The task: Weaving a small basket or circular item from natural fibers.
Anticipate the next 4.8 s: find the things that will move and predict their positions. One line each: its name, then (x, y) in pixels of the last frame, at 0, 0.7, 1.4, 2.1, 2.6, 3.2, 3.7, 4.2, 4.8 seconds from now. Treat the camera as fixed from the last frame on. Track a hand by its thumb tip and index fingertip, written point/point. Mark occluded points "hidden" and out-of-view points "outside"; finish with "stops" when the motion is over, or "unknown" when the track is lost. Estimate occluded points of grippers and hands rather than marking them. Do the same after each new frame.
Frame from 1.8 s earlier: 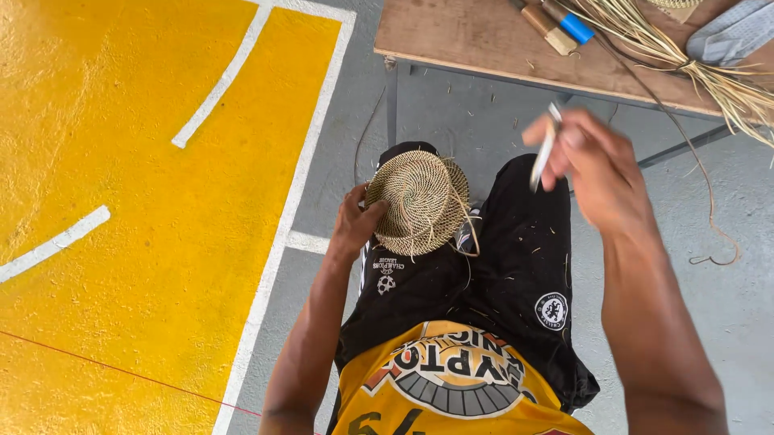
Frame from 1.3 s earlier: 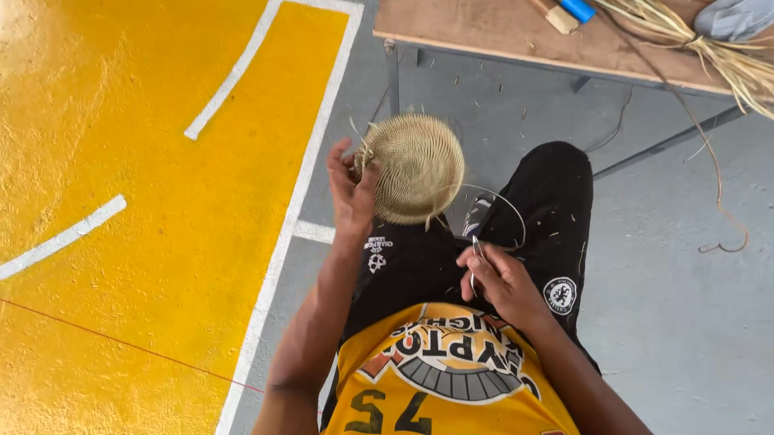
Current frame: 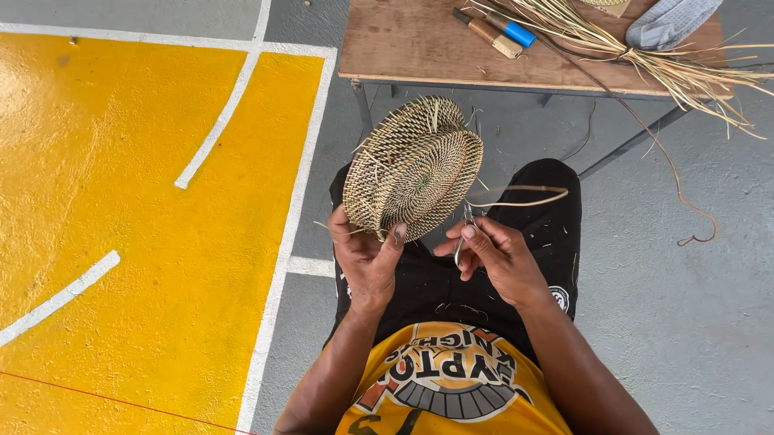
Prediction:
small woven basket: (412, 168) (412, 174) (434, 186) (419, 184) (396, 179) (413, 197) (417, 204) (418, 203) (418, 211)
metal nail clipper: (464, 233) (468, 229) (460, 226) (468, 235) (452, 248) (455, 245) (452, 244) (457, 240) (508, 215)
left hand: (402, 230)/(360, 201) (407, 238)/(362, 214) (430, 253)/(386, 230) (406, 241)/(359, 202) (375, 209)/(333, 167) (402, 257)/(352, 218) (406, 260)/(353, 228) (410, 257)/(360, 228) (366, 213)/(359, 189)
right hand: (470, 229)/(452, 236) (465, 223)/(459, 231) (466, 209)/(453, 223) (475, 221)/(463, 229) (457, 240)/(444, 246) (462, 230)/(446, 241) (459, 233)/(444, 239) (466, 228)/(454, 243) (493, 210)/(490, 203)

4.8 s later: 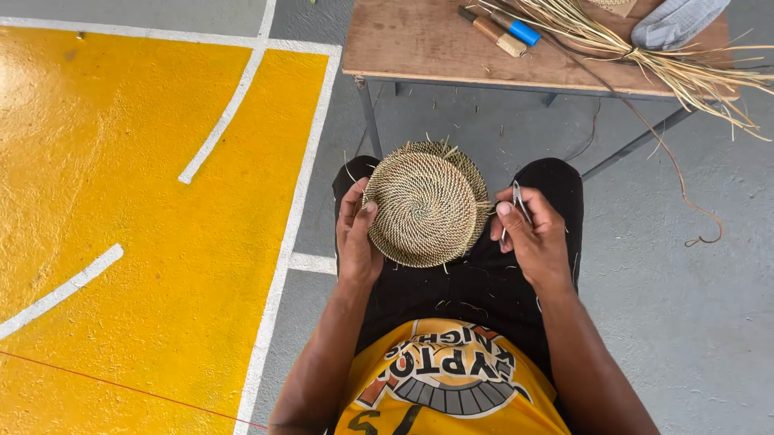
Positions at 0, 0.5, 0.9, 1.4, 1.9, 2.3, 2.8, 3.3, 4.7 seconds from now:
metal nail clipper: (515, 209) (495, 221) (474, 228) (438, 263) (439, 264) (445, 266) (451, 263) (445, 267) (463, 264)
left hand: (372, 205)/(365, 181) (387, 207)/(375, 188) (427, 226)/(419, 240) (415, 217)/(420, 225) (418, 219)/(421, 229) (426, 220)/(426, 232) (429, 221)/(431, 229) (424, 219)/(426, 229) (404, 206)/(408, 220)
right hand: (500, 204)/(498, 197) (475, 217)/(473, 220) (455, 231)/(456, 219) (439, 254)/(429, 265) (439, 253)/(430, 265) (447, 246)/(439, 267) (455, 243)/(448, 269) (449, 252)/(438, 269) (466, 252)/(457, 269)

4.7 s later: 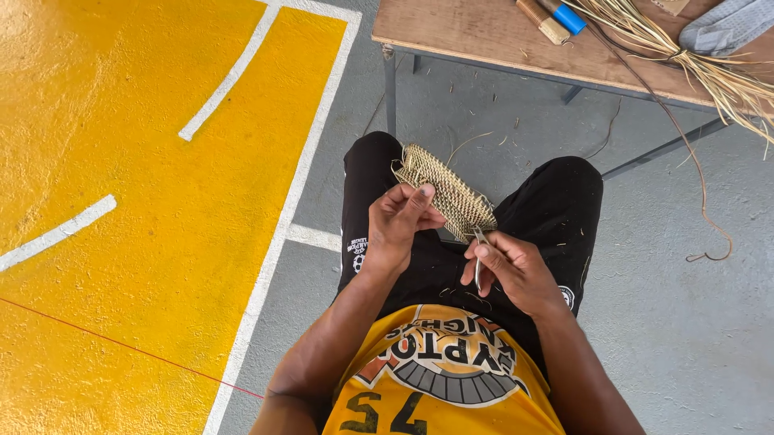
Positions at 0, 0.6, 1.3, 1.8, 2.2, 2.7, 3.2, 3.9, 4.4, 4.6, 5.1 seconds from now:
small woven basket: (444, 193) (446, 193) (444, 202) (435, 202) (439, 204) (438, 206) (433, 204) (438, 208) (438, 208) (438, 207) (437, 213)
metal nail clipper: (479, 255) (464, 260) (469, 263) (460, 266) (468, 265) (475, 266) (468, 264) (474, 267) (464, 265) (471, 262) (508, 229)
left hand: (426, 189)/(428, 204) (412, 182)/(417, 197) (435, 206)/(433, 214) (430, 213)/(430, 222) (430, 214)/(430, 222) (429, 217)/(431, 221) (428, 215)/(430, 222) (428, 218)/(430, 222) (428, 216)/(430, 221) (429, 216)/(428, 223) (421, 206)/(420, 217)
right hand: (484, 243)/(472, 259) (468, 248)/(455, 263) (468, 245)/(460, 264) (459, 246)/(450, 265) (466, 244)/(459, 267) (473, 244)/(467, 268) (465, 242)/(459, 268) (473, 244)/(467, 270) (463, 245)/(456, 267) (467, 240)/(464, 269) (489, 239)/(493, 227)

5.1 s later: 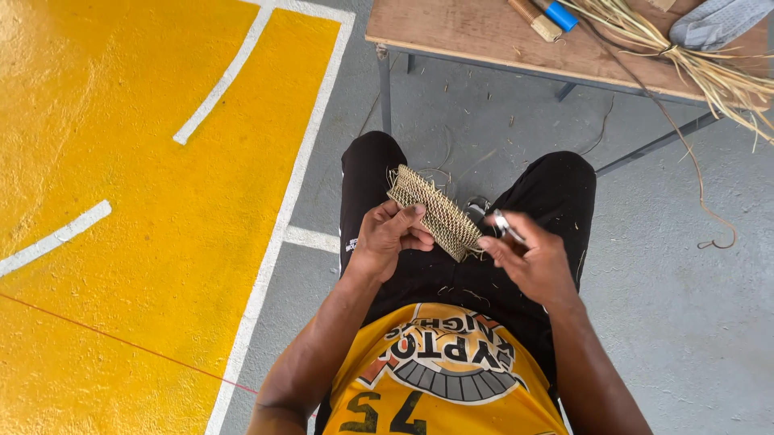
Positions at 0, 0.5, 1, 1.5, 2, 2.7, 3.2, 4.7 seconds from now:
small woven basket: (435, 213) (437, 204) (443, 194) (450, 195) (446, 199) (442, 201) (444, 197) (438, 187)
metal nail clipper: (505, 228) (506, 232) (463, 262) (469, 262) (470, 265) (472, 266) (477, 261) (455, 258)
left hand: (419, 206)/(418, 217) (436, 214)/(432, 222) (438, 217)/(434, 225) (442, 218)/(440, 222) (441, 216)/(436, 225) (440, 218)/(435, 227) (446, 217)/(440, 227) (425, 192)/(427, 200)
right hand: (487, 239)/(491, 227) (487, 239)/(487, 226) (464, 245)/(450, 259) (471, 243)/(459, 265) (473, 244)/(463, 269) (470, 244)/(461, 265) (479, 237)/(471, 266) (458, 246)/(446, 254)

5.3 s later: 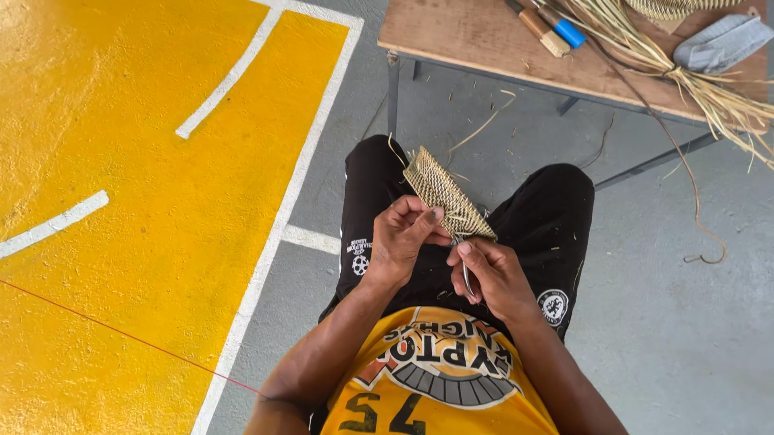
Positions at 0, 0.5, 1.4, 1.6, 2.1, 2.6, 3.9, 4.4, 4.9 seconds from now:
left hand: (435, 212)/(433, 214) (430, 210)/(428, 213) (434, 213)/(431, 217) (436, 214)/(435, 217) (447, 224)/(447, 229) stops

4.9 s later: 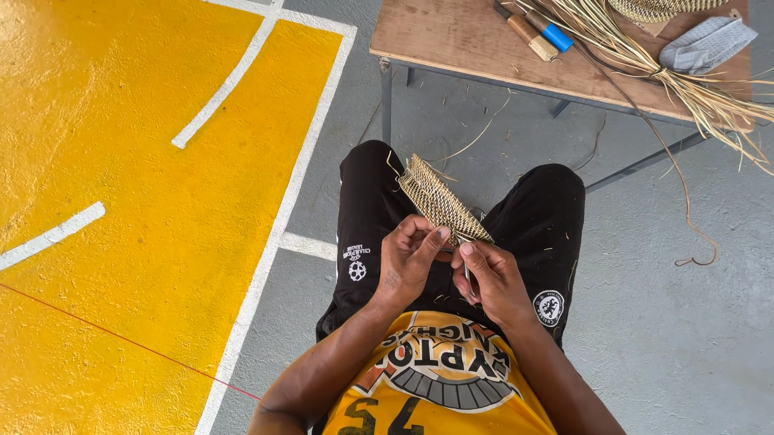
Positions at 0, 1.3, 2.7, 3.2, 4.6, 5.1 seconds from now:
metal nail clipper: (466, 266) (465, 265) (502, 225) (455, 265) stops
left hand: (441, 230)/(441, 232) (448, 236)/(446, 239) (435, 218)/(434, 227) (426, 217)/(426, 223) stops
right hand: (468, 245)/(457, 266) (472, 245)/(458, 266) (481, 232)/(482, 222) (459, 250)/(446, 263) stops

